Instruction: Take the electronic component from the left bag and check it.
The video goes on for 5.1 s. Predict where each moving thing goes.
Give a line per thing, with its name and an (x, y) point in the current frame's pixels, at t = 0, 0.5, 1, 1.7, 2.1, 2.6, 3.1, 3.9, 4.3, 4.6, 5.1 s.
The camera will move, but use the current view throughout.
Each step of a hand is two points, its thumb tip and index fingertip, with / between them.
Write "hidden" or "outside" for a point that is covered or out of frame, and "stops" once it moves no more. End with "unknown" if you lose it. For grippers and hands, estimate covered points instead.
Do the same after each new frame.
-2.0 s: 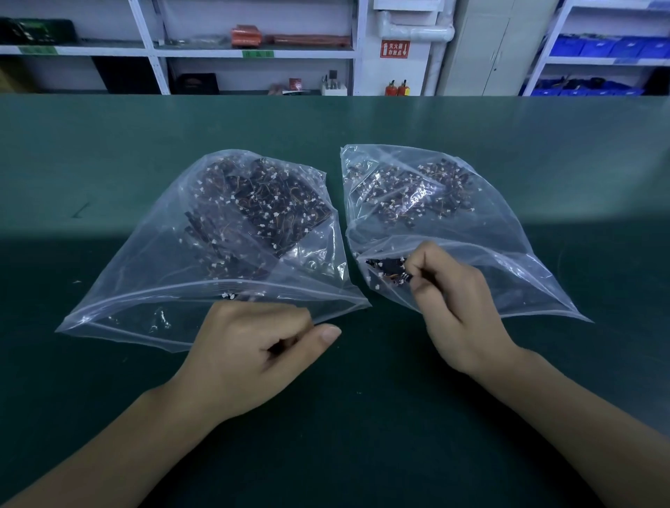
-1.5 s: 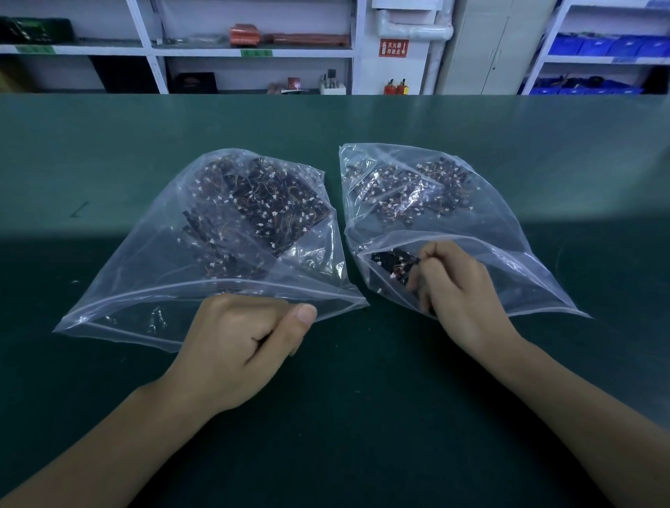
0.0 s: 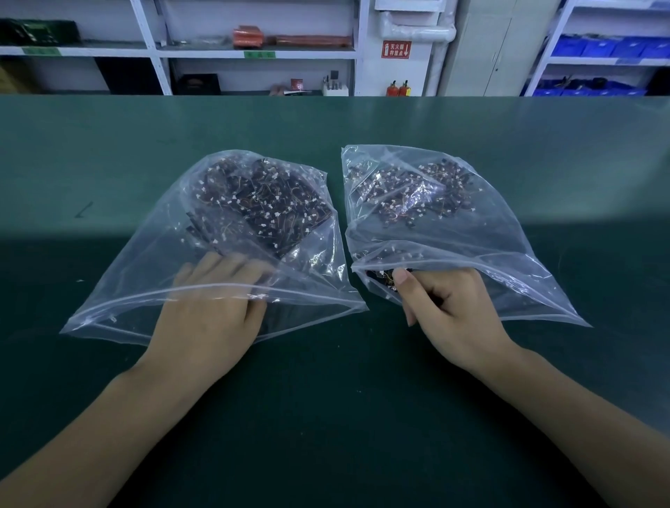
small black circuit board with wire and white connector: hidden hidden (306, 306) (342, 310) (346, 311) (343, 312) (345, 313) (401, 276) (401, 270) (396, 267) (395, 268)
left hand: (250, 284)/(258, 281) (273, 276)/(282, 269) (309, 297)/(304, 300) (330, 318)/(341, 291) (332, 317)/(332, 298) (327, 314)/(329, 307) (327, 312)/(327, 310) (328, 313)/(324, 313) (337, 322)/(330, 329) stops
right hand: (401, 269)/(419, 322) (398, 272)/(405, 322) (394, 277)/(392, 321) (348, 332)/(347, 297) (362, 307)/(361, 305) (363, 310)/(358, 305) (362, 311)/(357, 309) (398, 279)/(404, 288) (404, 272)/(409, 277) (405, 273)/(407, 281) (401, 275)/(409, 294)

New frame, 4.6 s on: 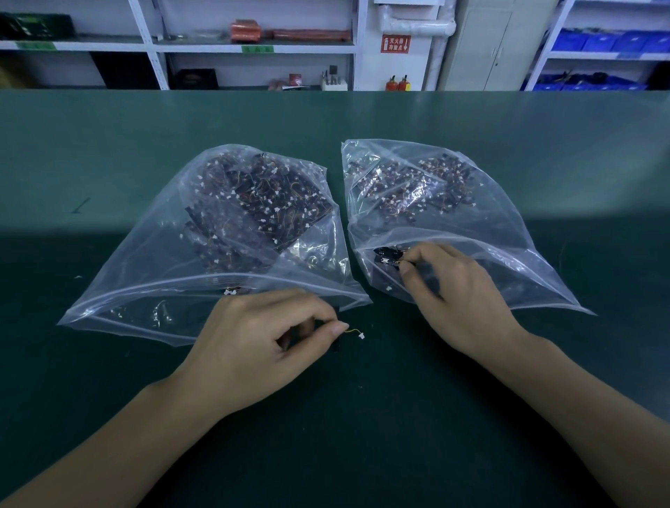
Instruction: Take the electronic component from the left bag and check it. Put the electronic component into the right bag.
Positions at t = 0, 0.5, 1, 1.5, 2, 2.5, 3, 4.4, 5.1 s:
small black circuit board with wire and white connector: (341, 334) (341, 334) (341, 334) (340, 340) (348, 346) (349, 315) (347, 306) (349, 306) (420, 268)
left hand: (337, 317)/(332, 327) (339, 320)/(332, 326) (339, 338)/(344, 319) (348, 345)/(335, 346) (348, 346)/(333, 345) (335, 308)/(328, 311) (331, 301)/(322, 305) (332, 304)/(329, 308) (325, 302)/(307, 324)
right hand: (406, 268)/(408, 276) (402, 270)/(410, 289) (418, 271)/(438, 298) (396, 277)/(397, 319) (379, 291)/(365, 299) (359, 313)/(356, 309) (365, 306)/(364, 299) (366, 305)/(362, 303) (422, 275)/(422, 282)

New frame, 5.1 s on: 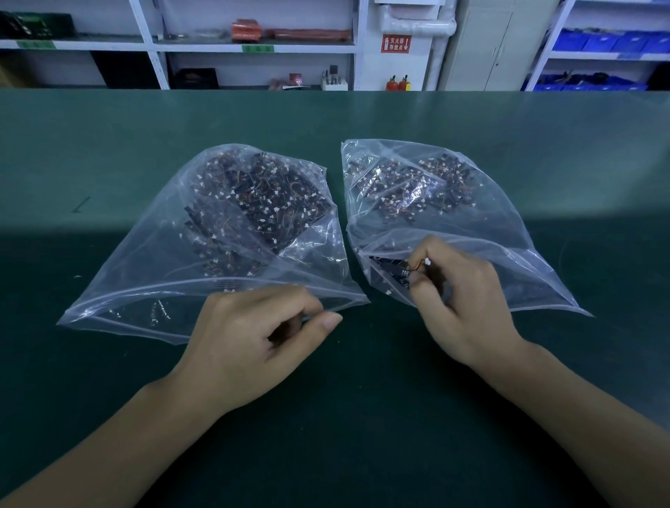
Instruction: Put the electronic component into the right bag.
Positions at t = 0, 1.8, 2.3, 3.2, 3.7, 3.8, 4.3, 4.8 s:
right hand: (421, 276)/(421, 282) (389, 279)/(408, 306) (381, 290)/(392, 314) (362, 307)/(357, 289) (366, 301)/(362, 294) stops

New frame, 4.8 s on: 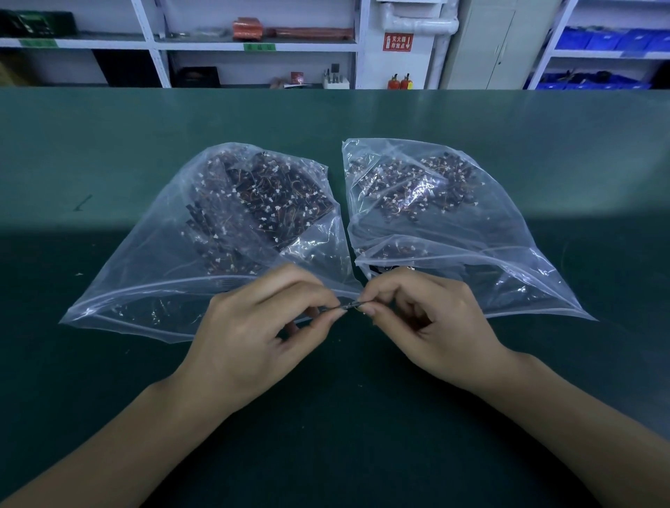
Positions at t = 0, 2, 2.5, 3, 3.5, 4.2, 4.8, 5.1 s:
small black circuit board with wire and white connector: (350, 305) (384, 282) hidden hidden hidden hidden hidden hidden
left hand: (333, 303)/(327, 304) (265, 274)/(246, 279) unknown
right hand: (368, 297)/(366, 293) (398, 295)/(382, 285) (398, 294)/(384, 285) (395, 298)/(397, 313) (388, 298)/(382, 312) (368, 312)/(361, 288) (369, 298)/(369, 287) (369, 302)/(367, 294)

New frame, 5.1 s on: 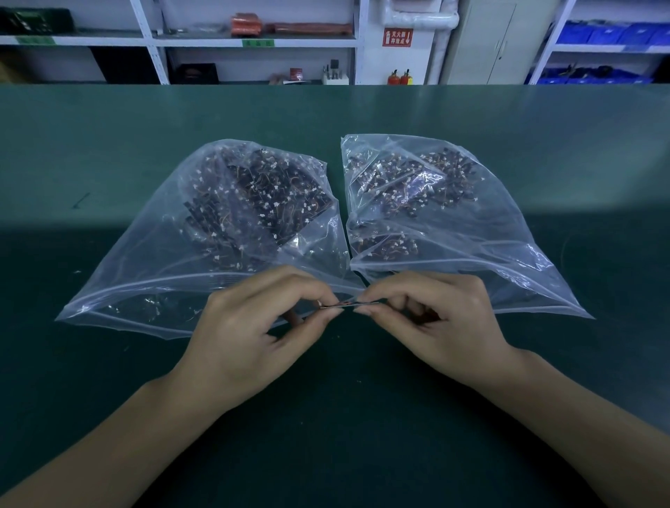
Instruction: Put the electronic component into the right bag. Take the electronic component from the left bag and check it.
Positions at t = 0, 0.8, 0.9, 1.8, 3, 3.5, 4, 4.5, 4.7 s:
small black circuit board with wire and white connector: (348, 304) (349, 304) (349, 304) (413, 270) hidden hidden hidden hidden hidden
small black circuit board with wire and white connector: hidden hidden hidden hidden hidden hidden hidden (303, 300) (337, 311)
left hand: (327, 303)/(327, 301) (328, 301)/(330, 300) (328, 302)/(330, 299) (316, 292)/(303, 326) (257, 266)/(251, 265) unknown
right hand: (368, 298)/(365, 290) (368, 298)/(367, 291) (368, 298)/(367, 293) (420, 274)/(427, 276) (410, 273)/(410, 289) (400, 278)/(428, 314) (396, 276)/(400, 320) (392, 276)/(389, 313) (377, 289)/(376, 290)

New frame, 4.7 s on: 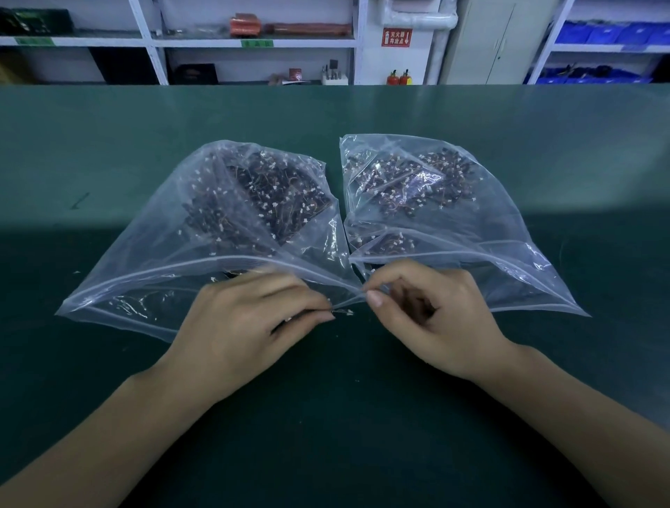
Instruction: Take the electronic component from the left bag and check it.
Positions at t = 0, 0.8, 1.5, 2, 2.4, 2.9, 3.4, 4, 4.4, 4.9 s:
small black circuit board with wire and white connector: (335, 311) (344, 305) (346, 306) (346, 306) (408, 271) (403, 268) (396, 272) hidden hidden hidden
small black circuit board with wire and white connector: hidden hidden hidden hidden (318, 301) (318, 301) (306, 303) (322, 312) (338, 316) (343, 299)
left hand: (325, 308)/(322, 304) (325, 304)/(319, 303) (326, 304)/(322, 305) (327, 304)/(323, 307) (323, 301)/(325, 288) (318, 299)/(298, 329) (307, 301)/(291, 307) (325, 311)/(314, 313) (332, 317)/(325, 310) (329, 304)/(319, 292)
right hand: (375, 289)/(374, 290) (363, 300)/(359, 288) (365, 299)/(360, 292) (363, 301)/(359, 297) (412, 279)/(418, 278) (398, 275)/(399, 278) (413, 274)/(397, 273) (383, 291)/(369, 286) (356, 313)/(350, 291) (369, 288)/(365, 283)

